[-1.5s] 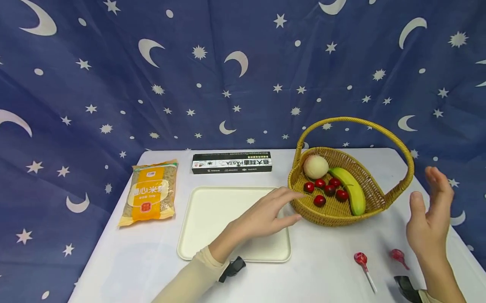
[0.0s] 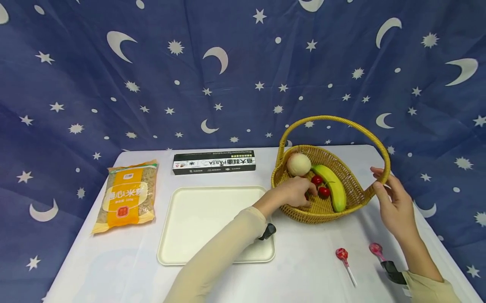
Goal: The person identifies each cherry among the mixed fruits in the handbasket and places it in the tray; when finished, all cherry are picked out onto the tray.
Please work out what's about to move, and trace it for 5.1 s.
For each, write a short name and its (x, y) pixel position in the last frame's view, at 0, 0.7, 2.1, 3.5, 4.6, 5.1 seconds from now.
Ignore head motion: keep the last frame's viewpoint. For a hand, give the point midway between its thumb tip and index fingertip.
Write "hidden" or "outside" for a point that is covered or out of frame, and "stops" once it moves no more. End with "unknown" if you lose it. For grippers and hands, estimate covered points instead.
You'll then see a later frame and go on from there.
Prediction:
red cherry: (307, 198) (312, 197) (290, 195) (206, 200) (198, 205) (199, 205)
left hand: (313, 201) (312, 201) (294, 195) (211, 200) (202, 203) (202, 202)

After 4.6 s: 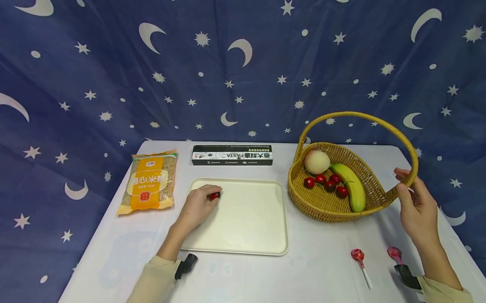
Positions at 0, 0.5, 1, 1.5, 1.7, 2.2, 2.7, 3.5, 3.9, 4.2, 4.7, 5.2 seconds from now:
red cherry: (309, 183) (309, 183) (309, 183) (309, 183) (309, 183) (309, 183) (309, 183) hidden hidden hidden (322, 184) (331, 181)
left hand: (219, 194) (218, 193) (221, 190) (241, 186) (254, 183) (291, 181) (320, 181) (327, 189) (322, 197) (321, 199) (326, 191) (338, 184)

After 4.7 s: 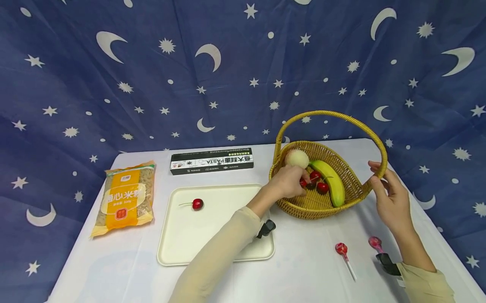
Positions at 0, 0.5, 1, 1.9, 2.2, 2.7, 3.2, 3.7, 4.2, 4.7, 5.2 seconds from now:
red cherry: (303, 183) (310, 179) (309, 181) (278, 189) (266, 190) (242, 192) (220, 195) (211, 195) (212, 199) (213, 201) (216, 203)
left hand: (307, 189) (316, 181) (313, 183) (283, 191) (271, 191) (247, 193) (226, 196) (217, 195) (217, 200) stops

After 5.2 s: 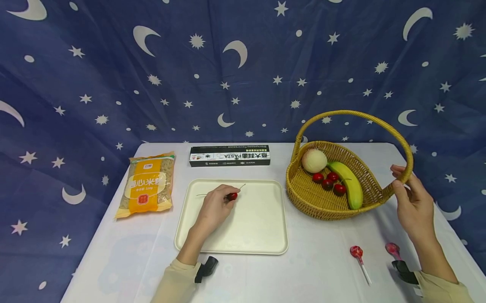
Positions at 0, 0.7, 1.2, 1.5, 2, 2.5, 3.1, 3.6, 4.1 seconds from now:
left hand: (236, 196) (236, 198) (238, 199) (239, 198) (247, 191) (267, 184) (295, 182) (322, 184) (343, 183)

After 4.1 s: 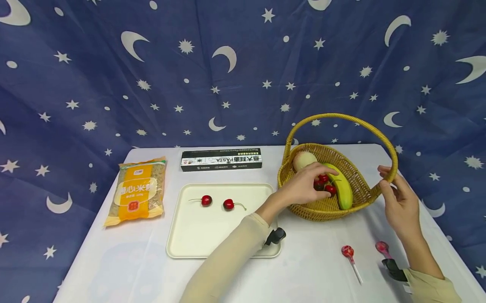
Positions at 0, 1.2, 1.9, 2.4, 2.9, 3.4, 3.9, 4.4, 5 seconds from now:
dark red cherry: (318, 186) (322, 188) (322, 188) (324, 183) (327, 181) (324, 180) (319, 179) (296, 176) (267, 173)
left hand: (333, 184) (324, 188) (325, 193) (328, 188) (330, 184) (328, 183) (321, 181) (299, 179) (270, 175)

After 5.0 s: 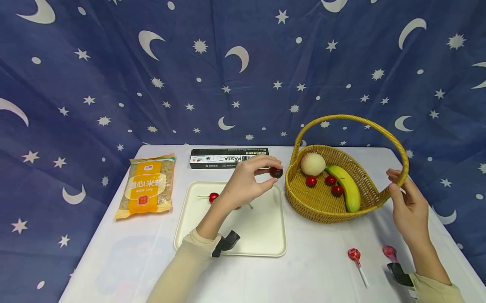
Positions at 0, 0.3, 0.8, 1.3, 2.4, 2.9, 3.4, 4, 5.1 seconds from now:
dark red cherry: (276, 173) (269, 177) (265, 183) (262, 190) (260, 199) stops
left hand: (279, 175) (272, 179) (267, 185) (265, 192) (263, 200) (266, 196) (280, 190) (307, 185) (336, 183)

